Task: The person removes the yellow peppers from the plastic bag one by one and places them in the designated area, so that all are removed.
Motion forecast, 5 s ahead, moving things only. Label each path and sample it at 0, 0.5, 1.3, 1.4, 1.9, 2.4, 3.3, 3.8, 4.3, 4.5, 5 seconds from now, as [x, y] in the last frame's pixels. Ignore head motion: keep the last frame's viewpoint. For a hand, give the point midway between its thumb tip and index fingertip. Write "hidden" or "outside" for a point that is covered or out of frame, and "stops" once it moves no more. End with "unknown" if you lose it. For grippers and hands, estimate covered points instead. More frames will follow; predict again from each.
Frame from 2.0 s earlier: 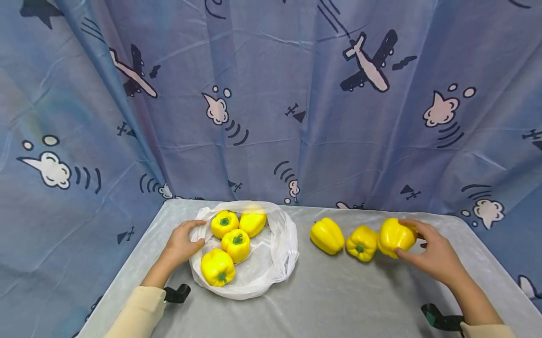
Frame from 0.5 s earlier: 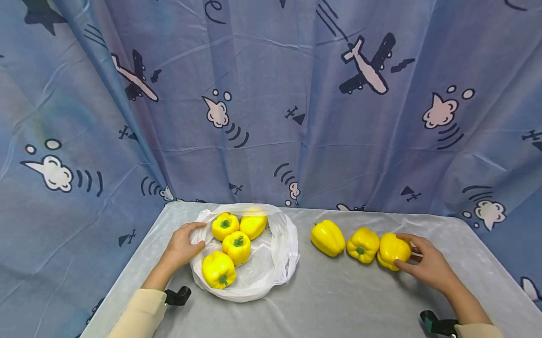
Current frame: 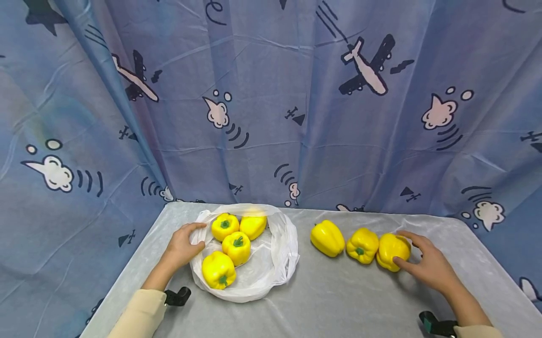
right hand: [401, 244] [390, 237] [350, 230] [345, 230] [324, 225] [299, 224] [255, 236] [247, 240] stops

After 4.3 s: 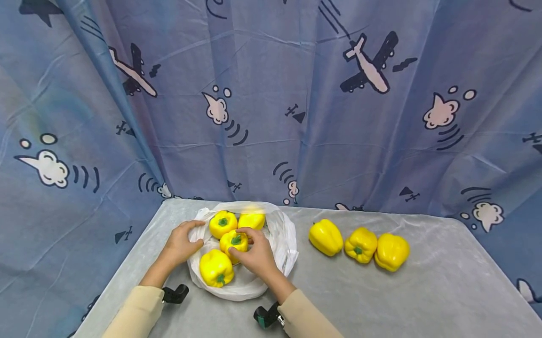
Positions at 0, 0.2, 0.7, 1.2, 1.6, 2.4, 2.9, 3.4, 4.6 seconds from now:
yellow bell pepper: [234, 245] [234, 246] [234, 245] [235, 245] [237, 245] [245, 244] [258, 242] [276, 242] [311, 246]
right hand: [242, 239] [243, 240] [243, 241] [244, 242] [246, 242] [257, 241] [269, 240] [288, 240] [322, 243]

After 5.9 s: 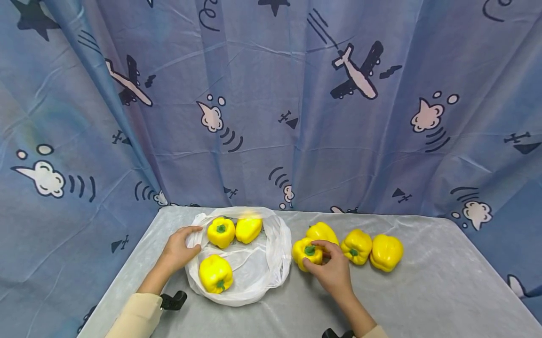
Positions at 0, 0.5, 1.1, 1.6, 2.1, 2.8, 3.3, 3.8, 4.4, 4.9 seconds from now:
right hand: [317, 252] [316, 252] [317, 251] [321, 245] [319, 240] [307, 237] [283, 237] [256, 241] [232, 251] [223, 265]

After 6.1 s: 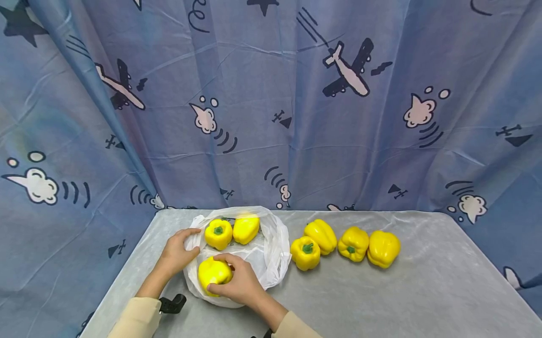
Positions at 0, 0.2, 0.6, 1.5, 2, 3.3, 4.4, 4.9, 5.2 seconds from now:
yellow bell pepper: [214, 275] [216, 274] [222, 272] [249, 263] [269, 267] [314, 281] [338, 266] stops
right hand: [219, 272] [221, 271] [227, 270] [256, 260] [277, 263] [322, 275] [346, 261] stops

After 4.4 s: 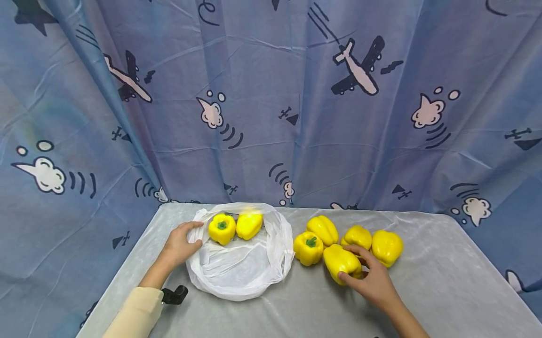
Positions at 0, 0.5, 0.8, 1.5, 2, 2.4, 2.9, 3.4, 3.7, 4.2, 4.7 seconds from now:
right hand: [349, 259] [347, 258] [346, 259] [347, 247] [317, 225] [287, 214] [264, 218] [259, 217] stops

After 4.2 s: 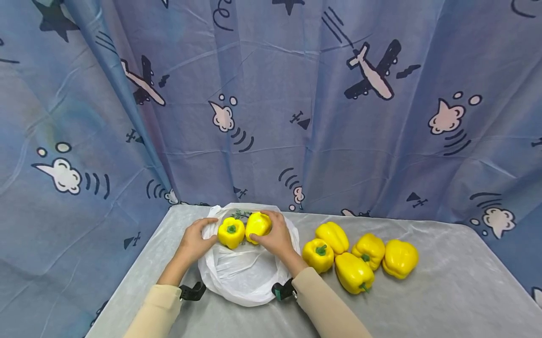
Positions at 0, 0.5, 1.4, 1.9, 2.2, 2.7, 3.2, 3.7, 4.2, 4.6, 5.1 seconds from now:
yellow bell pepper: [257, 227] [257, 227] [258, 228] [260, 231] [261, 234] [261, 236] [267, 243] [276, 255] [292, 277] [305, 291] [309, 295]
right hand: [265, 223] [265, 225] [267, 225] [269, 228] [270, 231] [271, 233] [275, 241] [285, 253] [301, 276] [312, 289] [316, 293]

